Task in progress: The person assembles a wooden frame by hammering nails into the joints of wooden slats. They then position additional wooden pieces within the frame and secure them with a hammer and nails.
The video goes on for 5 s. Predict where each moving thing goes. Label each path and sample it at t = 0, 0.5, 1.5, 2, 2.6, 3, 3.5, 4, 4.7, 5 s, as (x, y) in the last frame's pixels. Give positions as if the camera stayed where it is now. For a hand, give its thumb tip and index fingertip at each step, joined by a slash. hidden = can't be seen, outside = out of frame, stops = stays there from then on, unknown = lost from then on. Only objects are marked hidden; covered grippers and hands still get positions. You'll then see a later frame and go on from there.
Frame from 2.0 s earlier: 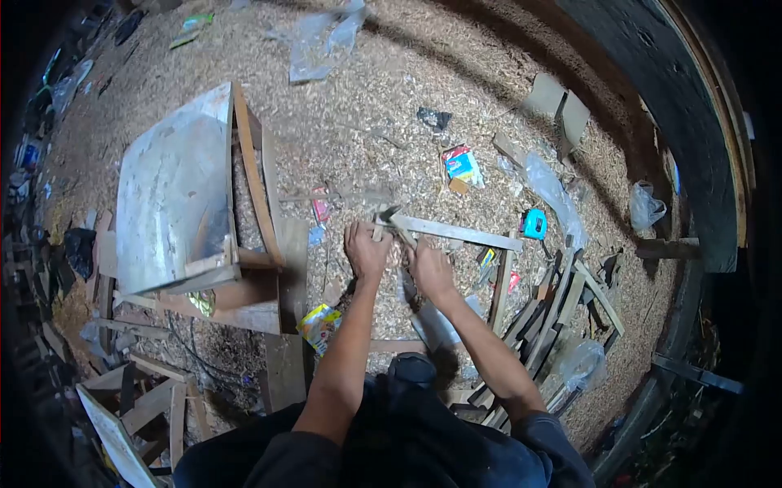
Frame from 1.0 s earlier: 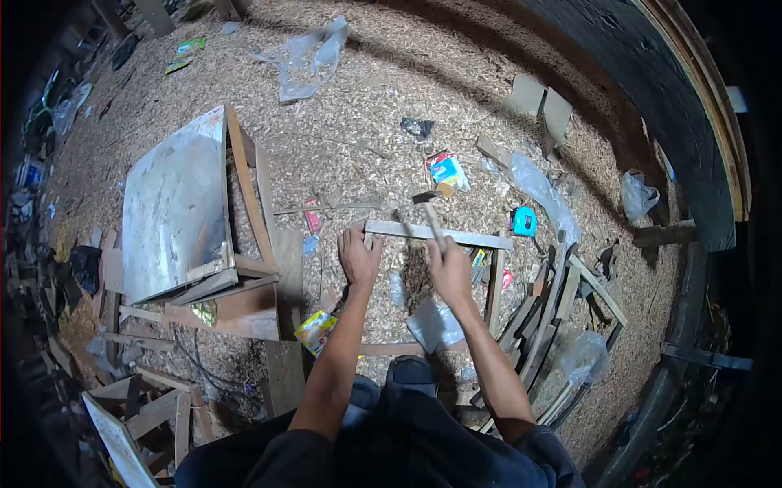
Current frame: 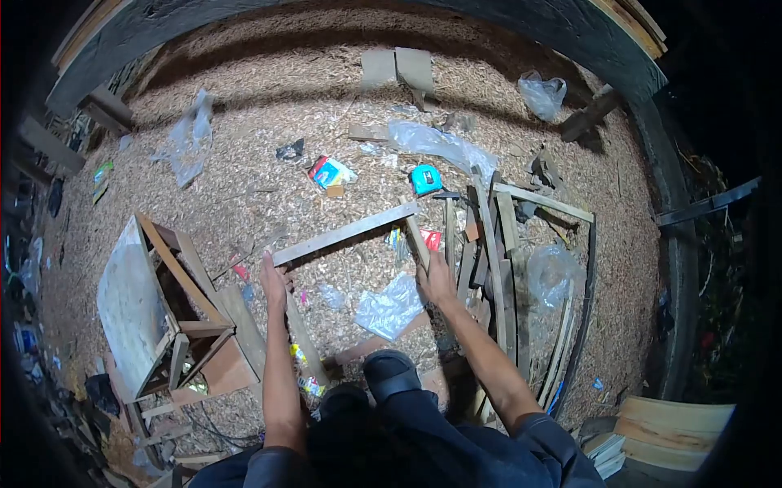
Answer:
U-shaped wooden frame: (346, 233) (340, 223) (340, 208) (341, 209) (338, 202) stops
reddish-brown wooden slat: (376, 343) (376, 343) (376, 343) (376, 343) (376, 343) (376, 343) (350, 344) (336, 348) (309, 337) (330, 304)
flat clear plastic bag: (390, 306) (390, 306) (390, 306) (390, 306) (390, 306) (390, 306) (387, 301) (389, 324) (372, 365) (372, 365)
left hand: (261, 251)/(280, 263) (254, 237)/(273, 249) (287, 269)/(268, 257) (287, 266)/(277, 255) (285, 254)/(273, 243) (297, 281)/(270, 255) (290, 334)/(286, 311) (276, 342)/(282, 345) (241, 351)/(248, 355) (261, 335)/(269, 337)
right hand: (420, 264)/(430, 250) (417, 266)/(425, 248) (410, 244)/(421, 231) (413, 252)/(421, 233) (408, 243)/(416, 225) (404, 310)/(410, 296) (416, 322)/(410, 311) (414, 348)/(421, 332) (392, 353)/(401, 344) (436, 299)/(440, 302)

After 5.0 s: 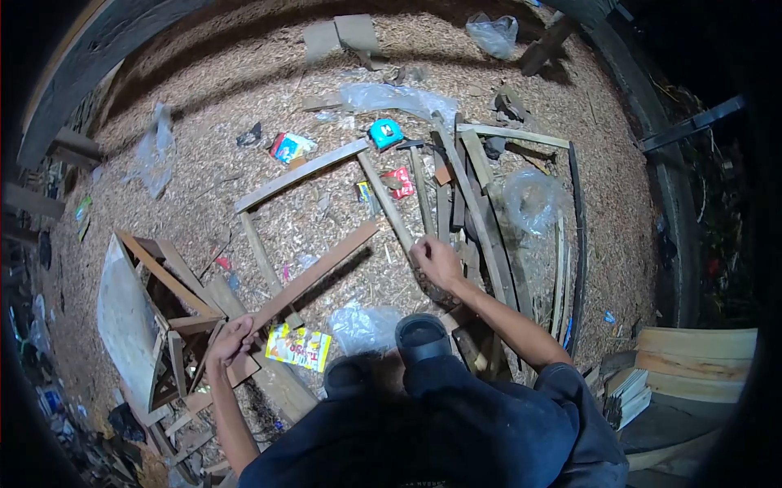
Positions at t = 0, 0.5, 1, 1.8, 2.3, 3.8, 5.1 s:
reddish-brown wooden slat: (313, 274) (348, 295) (327, 323) (342, 321) stops
grey-brown wooden slat: (444, 216) (440, 214) (335, 277) (350, 288) stops
left hand: (250, 318)/(259, 320) (281, 316)/(289, 320) (275, 333)/(261, 316) (298, 326)/(289, 312) (297, 327)/(289, 313) (301, 326)/(284, 313) (296, 327)/(283, 317)
right hand: (415, 248)/(421, 251) (435, 243)/(448, 212) (399, 288)/(395, 267) (414, 265)/(410, 249) (418, 269)/(414, 254) (416, 266)/(420, 244) (417, 265)/(417, 248)

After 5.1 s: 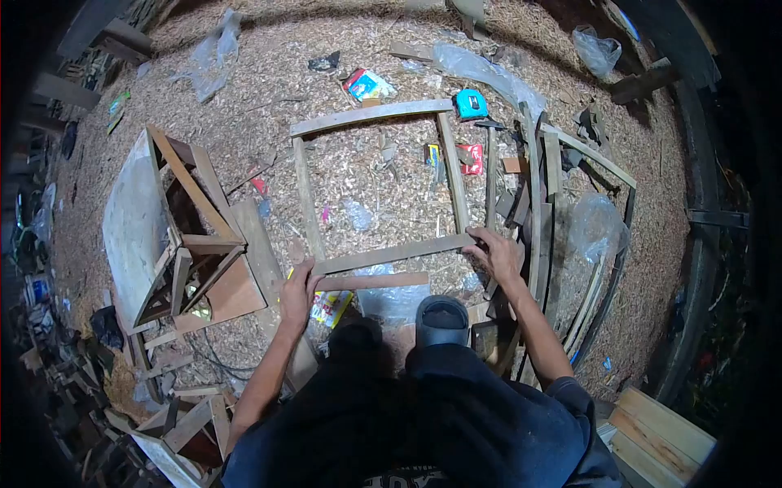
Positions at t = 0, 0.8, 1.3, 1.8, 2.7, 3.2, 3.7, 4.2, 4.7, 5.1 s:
grey-brown wooden slat: (392, 254) (394, 254) (395, 254) (393, 254) (410, 256) stops
clear plastic bag of nails: (598, 227) (598, 227) (598, 227) (598, 227) (598, 227) (598, 227) (578, 238) (573, 243) (592, 243) (590, 243)
left hand: (320, 275)/(309, 260) (323, 280)/(305, 257) (310, 268)/(304, 259) (311, 265)/(308, 260) (299, 252)/(297, 246) (359, 229)/(360, 223) (484, 241)/(479, 235) (494, 244)/(490, 239) (495, 231)/(491, 227) (479, 223)/(475, 220)
right hand: (467, 250)/(472, 231) (462, 256)/(474, 222) (464, 242)/(475, 221) (472, 231)/(472, 229) (489, 227)/(495, 222) (586, 221)/(582, 224) (571, 234)/(569, 232) (569, 230)/(567, 229) (602, 245)/(599, 245) (602, 247)/(601, 244)

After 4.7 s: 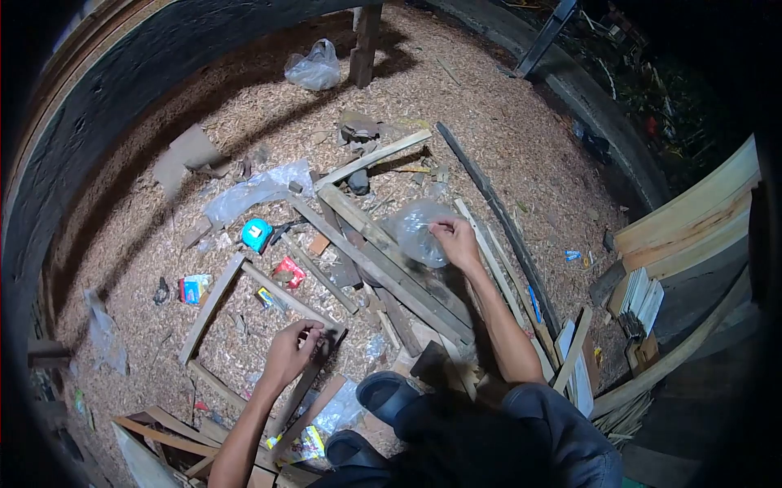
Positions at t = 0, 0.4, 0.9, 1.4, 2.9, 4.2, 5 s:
hammer with wooden handle: (315, 268) (315, 268) (315, 268) (315, 268) (284, 391) (296, 390) (288, 414)
left hand: (317, 332)/(318, 327) (304, 336)/(306, 331) (272, 374)/(262, 361) (268, 349)/(268, 350) (272, 437)/(270, 434) (271, 436)/(269, 433) (276, 433)/(271, 430)
right hand: (430, 225)/(431, 225) (429, 230)/(427, 227) (295, 352)/(295, 350) (291, 307)/(288, 310) (298, 398)/(289, 387) (303, 396)/(299, 382) (294, 422)/(295, 409)

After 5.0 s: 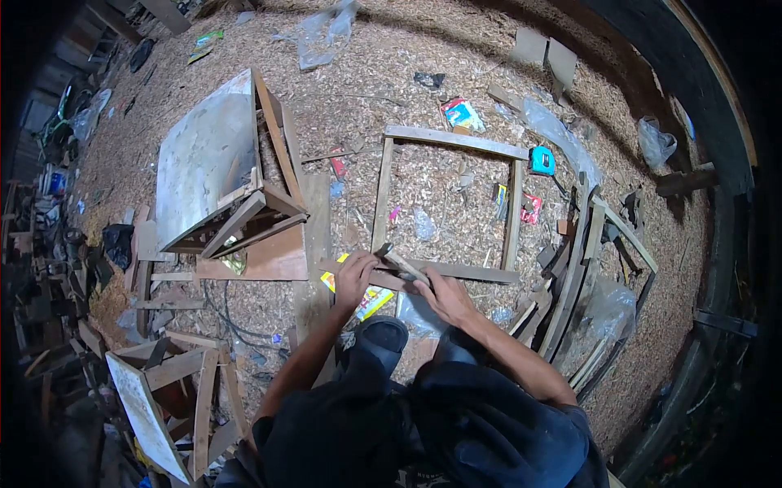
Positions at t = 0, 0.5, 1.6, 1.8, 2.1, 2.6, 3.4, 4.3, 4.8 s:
hammer with wooden handle: (411, 270) (403, 272) (405, 275) (403, 278) (401, 277) (400, 273) (438, 249) (513, 242) (475, 260)
grey-brown wooden slat: (447, 270) (443, 270) (446, 273) (449, 274) (447, 274) (447, 276) (434, 275) (450, 240) (448, 218)
left hand: (372, 264)/(373, 257) (371, 266)/(369, 257) (371, 267)/(370, 256) (371, 268)/(370, 259) (371, 270)/(368, 257) (371, 269)/(368, 254) (376, 275)/(375, 253) (377, 233)/(380, 216) (436, 165)/(398, 142)
right hand: (417, 283)/(426, 275) (411, 285)/(422, 279) (413, 287)/(427, 281) (410, 289)/(423, 282) (407, 290)/(419, 280) (408, 287)/(424, 281) (436, 270)/(451, 268) (500, 263)/(518, 253) (453, 279)/(467, 275)

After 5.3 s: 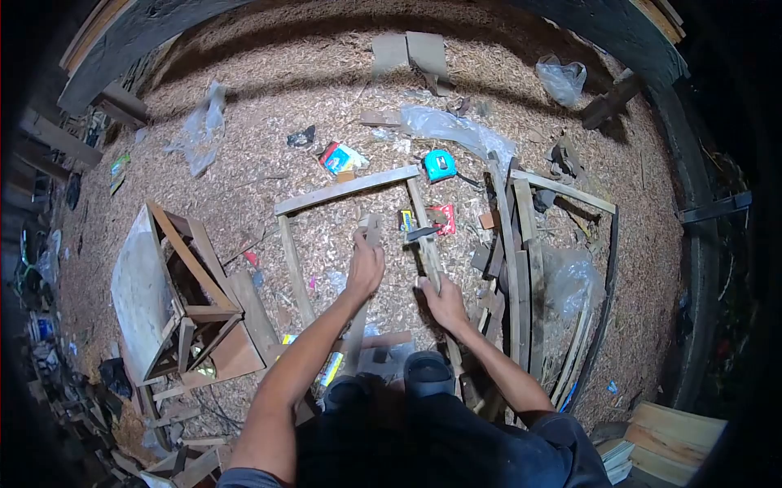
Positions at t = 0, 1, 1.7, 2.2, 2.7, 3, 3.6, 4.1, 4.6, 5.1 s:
hammer with wooden handle: (431, 268) (403, 327) (471, 306) (417, 261) (445, 238) (458, 229) (434, 259) (418, 240) (422, 262) (411, 264)
reddish-brown wooden slat: (367, 342) (345, 346) (394, 297) (355, 267) (361, 256) (361, 256) (361, 256) (358, 247) stops
grey-brown wooden slat: (360, 305) (334, 263) (321, 257) (352, 291) (339, 308) (350, 301) (360, 312) (358, 317) (360, 316) (356, 326)
left hand: (377, 245)/(367, 234) (343, 248)/(330, 240) (333, 235)/(319, 225) (375, 276)/(360, 261) (386, 269)/(376, 251) (400, 262)/(386, 244) (397, 259)/(384, 249) (396, 260)/(380, 248) (388, 255)/(375, 249) (382, 255)/(375, 257)
right hand: (423, 279)/(430, 281) (401, 344)/(406, 325) (451, 320)/(458, 305) (406, 286)/(416, 275) (444, 257)/(451, 247) (446, 243)/(461, 241) (431, 272)/(439, 275) (412, 249)/(414, 242) (418, 278)/(426, 274) (414, 280)/(424, 277)

